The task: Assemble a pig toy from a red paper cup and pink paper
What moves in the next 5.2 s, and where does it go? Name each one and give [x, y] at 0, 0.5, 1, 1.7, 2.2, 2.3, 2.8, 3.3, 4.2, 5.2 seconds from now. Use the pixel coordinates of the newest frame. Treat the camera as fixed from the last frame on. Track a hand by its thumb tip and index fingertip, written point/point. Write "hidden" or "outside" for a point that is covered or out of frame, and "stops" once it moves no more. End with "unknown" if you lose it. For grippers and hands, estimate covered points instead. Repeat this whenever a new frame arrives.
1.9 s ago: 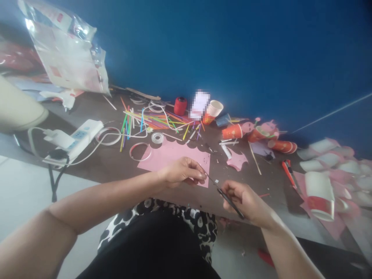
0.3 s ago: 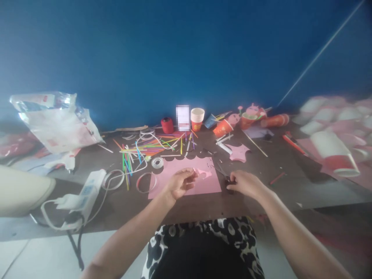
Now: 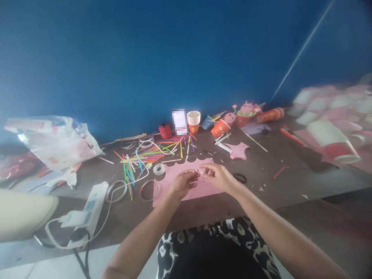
right hand: [204, 174]/[200, 168] [199, 177]/[195, 176] [197, 175]/[195, 176] [197, 174]/[195, 174] [196, 174]/[198, 175] [196, 174]/[198, 175] [195, 174]/[197, 176] [195, 173]/[197, 177] [199, 176]/[193, 174] [198, 176]/[192, 174]

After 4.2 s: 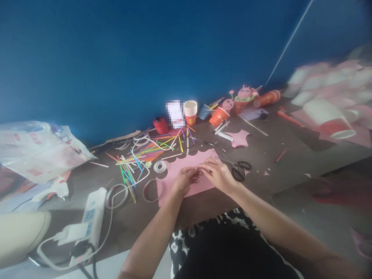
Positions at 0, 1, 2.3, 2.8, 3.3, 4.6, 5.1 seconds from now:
left hand: [198, 168]/[200, 171] [199, 168]/[200, 171] [199, 167]/[200, 172] [200, 169]/[201, 173] [198, 173]/[198, 169] [204, 179]/[206, 179] [203, 177]/[207, 175]
right hand: [204, 169]/[198, 168] [204, 169]/[197, 168] [200, 168]/[202, 169] [203, 167]/[205, 173] [206, 173]/[205, 175] [228, 169]/[226, 168] [228, 161]/[227, 160]

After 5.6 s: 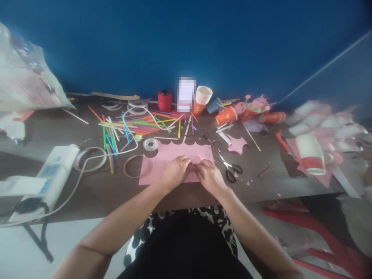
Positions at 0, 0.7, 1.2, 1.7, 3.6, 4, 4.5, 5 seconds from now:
white marker pen: [224, 129] [224, 129] [224, 129] hidden [247, 134] [212, 160] [210, 164] [210, 160]
left hand: [191, 167]/[191, 167] [191, 167]/[191, 169] [190, 168]/[192, 168] [190, 163]/[193, 164] [195, 163]/[194, 162] [195, 168]/[197, 169] [190, 175]/[193, 172] [188, 175]/[193, 169]
right hand: [197, 170]/[193, 168] [197, 167]/[195, 167] [224, 138]/[220, 137] [223, 131]/[222, 132] [238, 134]/[222, 129] [205, 158]/[204, 158] [203, 162]/[202, 162] [203, 159]/[203, 163]

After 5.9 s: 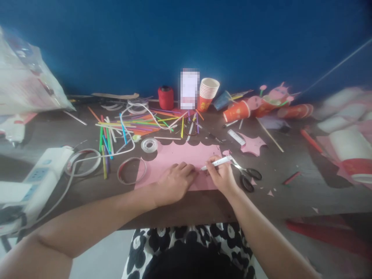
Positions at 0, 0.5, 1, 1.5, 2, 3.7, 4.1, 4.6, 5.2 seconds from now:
white marker pen: [217, 163] [216, 163] [217, 163] [217, 163] [218, 163] [223, 165] [220, 167] [219, 165] [231, 159]
small pink paper cutout: [198, 170] [198, 170] [199, 172] [199, 171] [200, 170] [198, 172] [198, 175] [190, 166] [201, 170]
left hand: [191, 182]/[199, 174] [191, 181]/[198, 173] [191, 181]/[198, 173] [191, 184]/[199, 174] [191, 184]/[200, 175] [193, 185]/[199, 174] [196, 195]/[200, 185] [187, 162]/[191, 160] [193, 178]/[205, 174]
right hand: [206, 163]/[207, 167] [206, 163]/[207, 167] [207, 163]/[208, 167] [207, 163]/[208, 167] [209, 163]/[209, 166] [213, 164]/[212, 167] [209, 166]/[209, 167] [209, 163]/[209, 165] [224, 154]/[221, 157]

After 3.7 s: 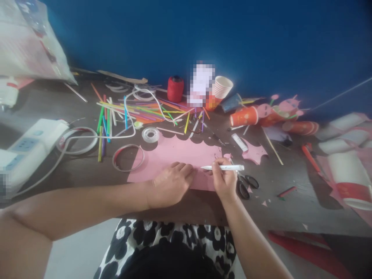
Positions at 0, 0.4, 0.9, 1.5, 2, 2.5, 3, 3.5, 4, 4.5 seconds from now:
white marker pen: [224, 167] [221, 168] [220, 166] [233, 163] [272, 177] [249, 150] [234, 152] [209, 155] [224, 155] [219, 156]
small pink paper cutout: [196, 170] [196, 174] [190, 163] [201, 169] [206, 169] [205, 169] [204, 169] [202, 166] stops
left hand: [189, 182]/[197, 173] [191, 193]/[196, 184] [188, 158]/[191, 157] [191, 176]/[205, 174] [195, 176]/[208, 169] [194, 176]/[208, 170] [194, 177]/[205, 171] stops
right hand: [214, 164]/[213, 167] [210, 166]/[209, 167] [210, 163]/[209, 165] [227, 157]/[223, 159] [272, 169]/[266, 164] [235, 153]/[239, 147] [222, 152]/[225, 146] [202, 157]/[204, 156] [220, 149]/[211, 155] [211, 150]/[211, 158]

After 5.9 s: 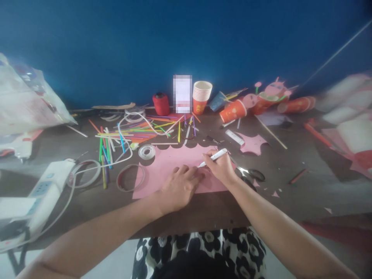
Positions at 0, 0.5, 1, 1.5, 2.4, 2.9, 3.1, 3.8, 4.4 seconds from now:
white marker pen: [213, 157] [214, 156] [214, 156] [223, 152] [221, 183] [219, 181] [216, 180] [209, 183] [208, 184]
small pink paper cutout: [199, 170] [199, 169] [199, 169] [202, 171] [199, 179] [197, 179] [196, 178] [192, 181] [191, 182]
right hand: [203, 155]/[208, 164] [205, 154]/[208, 162] [205, 153]/[207, 161] [216, 147]/[215, 159] [215, 181]/[212, 183] [211, 179]/[209, 185] [209, 179]/[206, 183] [200, 182]/[195, 183] [200, 183]/[196, 184]

